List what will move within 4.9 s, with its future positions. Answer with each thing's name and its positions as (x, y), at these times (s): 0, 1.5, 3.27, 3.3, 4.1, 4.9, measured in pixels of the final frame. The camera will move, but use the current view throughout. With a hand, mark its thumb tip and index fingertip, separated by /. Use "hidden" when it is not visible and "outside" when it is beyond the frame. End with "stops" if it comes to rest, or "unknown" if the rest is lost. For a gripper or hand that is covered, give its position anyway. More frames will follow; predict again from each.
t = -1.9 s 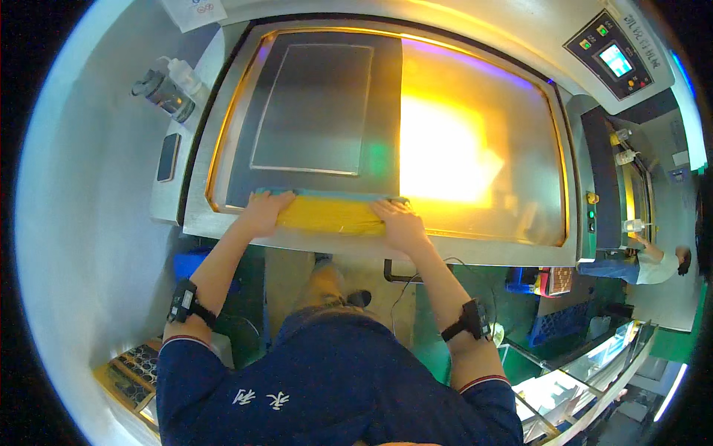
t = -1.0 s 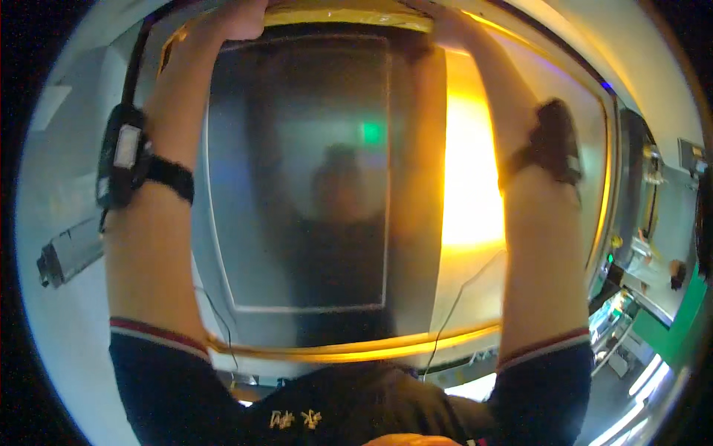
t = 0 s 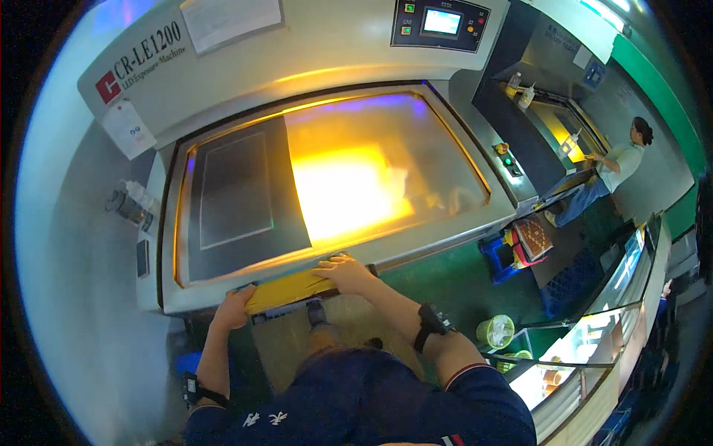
yellow taped squeegee: (292, 289) (289, 172) (296, 159) (305, 169) (315, 223) (361, 248)
metal exposure frame with clear lid and black handle: (329, 184) (329, 184) (316, 171) (319, 171) (317, 137) hidden
left hand: (245, 311)/(255, 286) (252, 203)/(258, 188) (258, 178)/(263, 171) (262, 185)/(269, 178) (279, 261)/(283, 232) (322, 324)/(326, 322)
right hand: (336, 284)/(314, 271) (478, 213)/(478, 211) (375, 276)/(374, 274) (372, 269)/(372, 265) (361, 217)/(345, 202) (379, 244)/(374, 232)

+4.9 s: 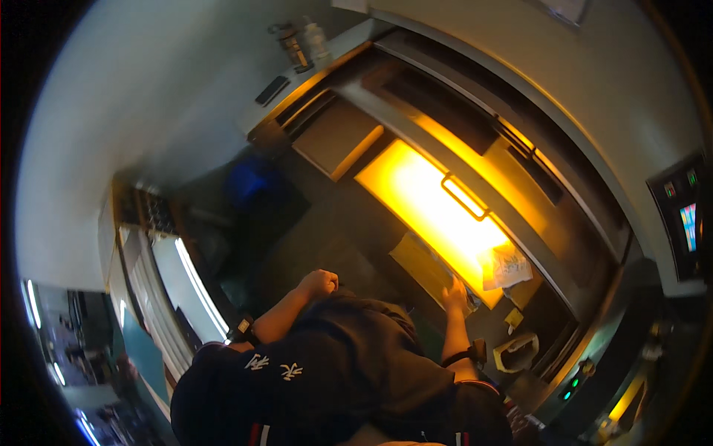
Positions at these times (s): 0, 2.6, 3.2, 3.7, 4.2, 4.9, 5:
teal coated panel: hidden (460, 279) (453, 306) (335, 399) (219, 363) hidden hidden
teal coated panel: hidden hidden hidden (149, 365) (143, 360) (287, 417) (339, 374)
left hand: (329, 286)/(335, 287) (401, 214)/(404, 208) (399, 270)/(426, 252) (411, 262)/(440, 244) (190, 371)/(190, 362) (261, 345)/(270, 349) (272, 318)/(284, 328)
right hand: (444, 288)/(455, 276) (493, 302)/(510, 321) (473, 321)/(474, 335) (288, 373)/(294, 365) (204, 328)/(214, 324) (261, 382)/(277, 384) (305, 382)/(320, 379)

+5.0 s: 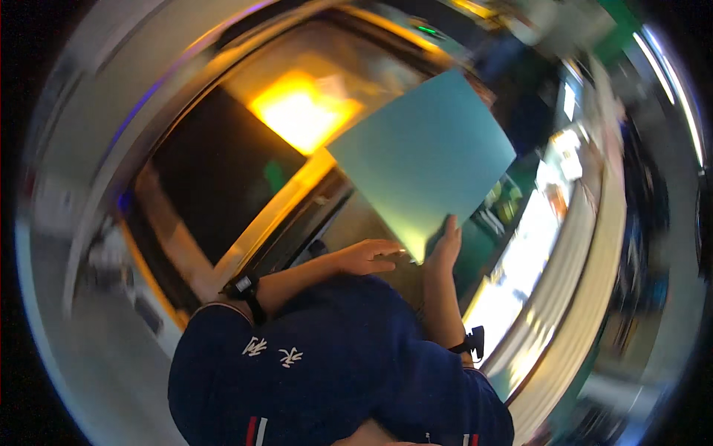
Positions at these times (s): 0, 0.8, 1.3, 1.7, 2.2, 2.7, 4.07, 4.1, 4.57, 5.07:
yellow taped squeegee: hidden hidden hidden hidden hidden hidden (340, 172) (340, 174) (370, 173) (477, 177)
metal exposure frame with clear lid and black handle: (156, 106) (156, 106) (156, 106) (187, 113) (266, 154) (279, 123) (280, 139) stops
teal coated panel: (426, 162) (317, 119) (295, 106) (280, 98) stops
left hand: (392, 265)/(401, 254) (246, 254)/(237, 240) (262, 160)/(226, 151) (267, 39)/(262, 45) (356, 190)/(348, 192) (357, 210)/(348, 214) (340, 182)/(327, 171) (340, 181)/(327, 171) (340, 171)/(327, 163) (335, 168)/(324, 162)
right hand: (452, 216)/(447, 210) (345, 98)/(351, 92) (321, 125)/(313, 112) (335, 129)/(327, 128) (400, 172)/(403, 176) (449, 193)/(447, 194) (375, 166)/(370, 158) (375, 168)/(369, 159) (398, 180)/(393, 174) (490, 214)/(485, 204)

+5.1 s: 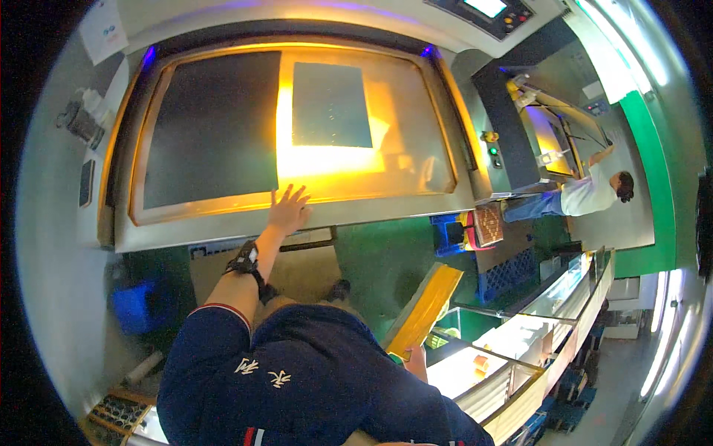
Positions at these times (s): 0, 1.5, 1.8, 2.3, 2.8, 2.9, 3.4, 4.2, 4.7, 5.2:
yellow taped squeegee: (423, 312) (315, 66) (316, 78) (334, 189) (343, 144) (346, 124) (338, 65) (346, 187) (298, 254) (285, 314)
left hand: (310, 210)/(307, 195) (288, 61)/(300, 49) (285, 71)/(298, 59) (290, 201)/(303, 179) (310, 148)/(319, 133) (317, 118)/(328, 108) (308, 58)/(319, 52) (302, 201)/(314, 181) (289, 311)/(274, 286) (309, 362)/(289, 351)
right hand: (407, 349)/(410, 338) (355, 64)/(344, 53) (358, 78)/(344, 65) (378, 194)/(364, 177) (390, 149)/(378, 136) (390, 123)/(378, 111) (370, 76)/(361, 65) (391, 195)/(378, 177) (478, 163)/(497, 160) (476, 167)/(488, 165)

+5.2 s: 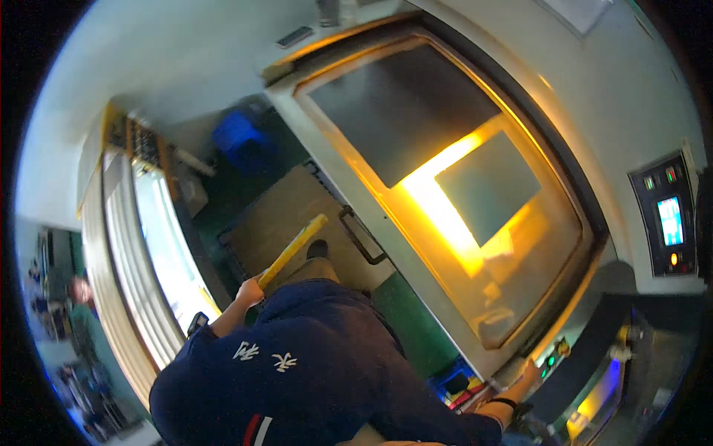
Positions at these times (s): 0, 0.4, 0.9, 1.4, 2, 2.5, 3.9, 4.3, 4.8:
yellow taped squeegee: (290, 253) (346, 228) hidden hidden (397, 219) (397, 219) hidden hidden hidden
metal exposure frame with clear lid and black handle: hidden hidden hidden hidden (518, 113) hidden (395, 71) (426, 39) (422, 15)
metal exposure frame with clear lid and black handle: (446, 178) (446, 178) (446, 178) (456, 172) (476, 148) (502, 111) hidden hidden hidden
dark panel with pale edges: hidden hidden hidden hidden hidden hidden (365, 122) (376, 110) (401, 87)
left hand: (259, 294)/(261, 274) (325, 230)/(339, 221) (341, 231)/(341, 227) (275, 195)/(274, 199) (290, 251)/(292, 254) (278, 211)/(280, 216) (355, 82)/(352, 79) (343, 85)/(338, 85) (361, 69)/(362, 73)
right hand: (527, 355)/(536, 364) (420, 347)/(443, 344) (382, 337)/(376, 337) (405, 306)/(402, 309) (473, 237)/(469, 241) (459, 160)/(456, 161) (429, 196)/(442, 195) (523, 116)/(532, 114) unknown

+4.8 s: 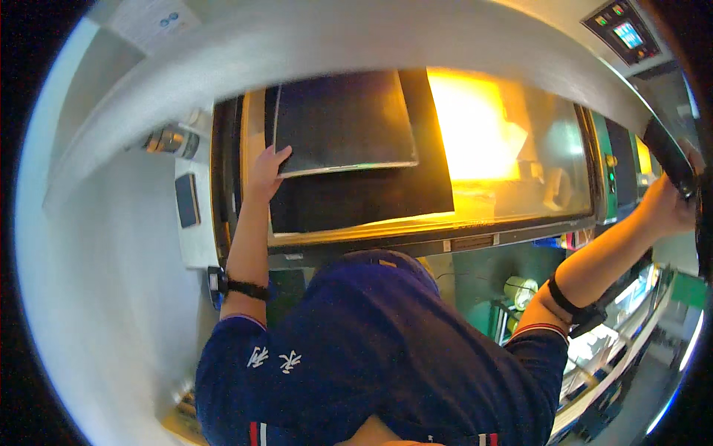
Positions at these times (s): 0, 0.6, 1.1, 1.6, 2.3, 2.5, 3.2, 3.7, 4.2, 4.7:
metal exposure frame with clear lid and black handle: (367, 44) (310, 9) (310, 9) (310, 9) (310, 9) (310, 9) (310, 9) (310, 9) (524, 28) (522, 140)
dark panel with pale edges: (343, 117) (401, 147) (437, 381) (350, 427) hidden hidden hidden hidden hidden hidden
teal coated panel: hidden hidden outside outside (500, 391) (509, 297) (501, 138) (498, 121) (493, 105) (493, 105)
left hand: (289, 147)/(292, 147) (302, 189)/(311, 175) (417, 327)/(427, 317) outside (428, 386)/(438, 383) (415, 288)/(423, 269) (334, 205)/(329, 179) (425, 204)/(397, 185) (637, 127)/(653, 106) (529, 241)/(527, 230)

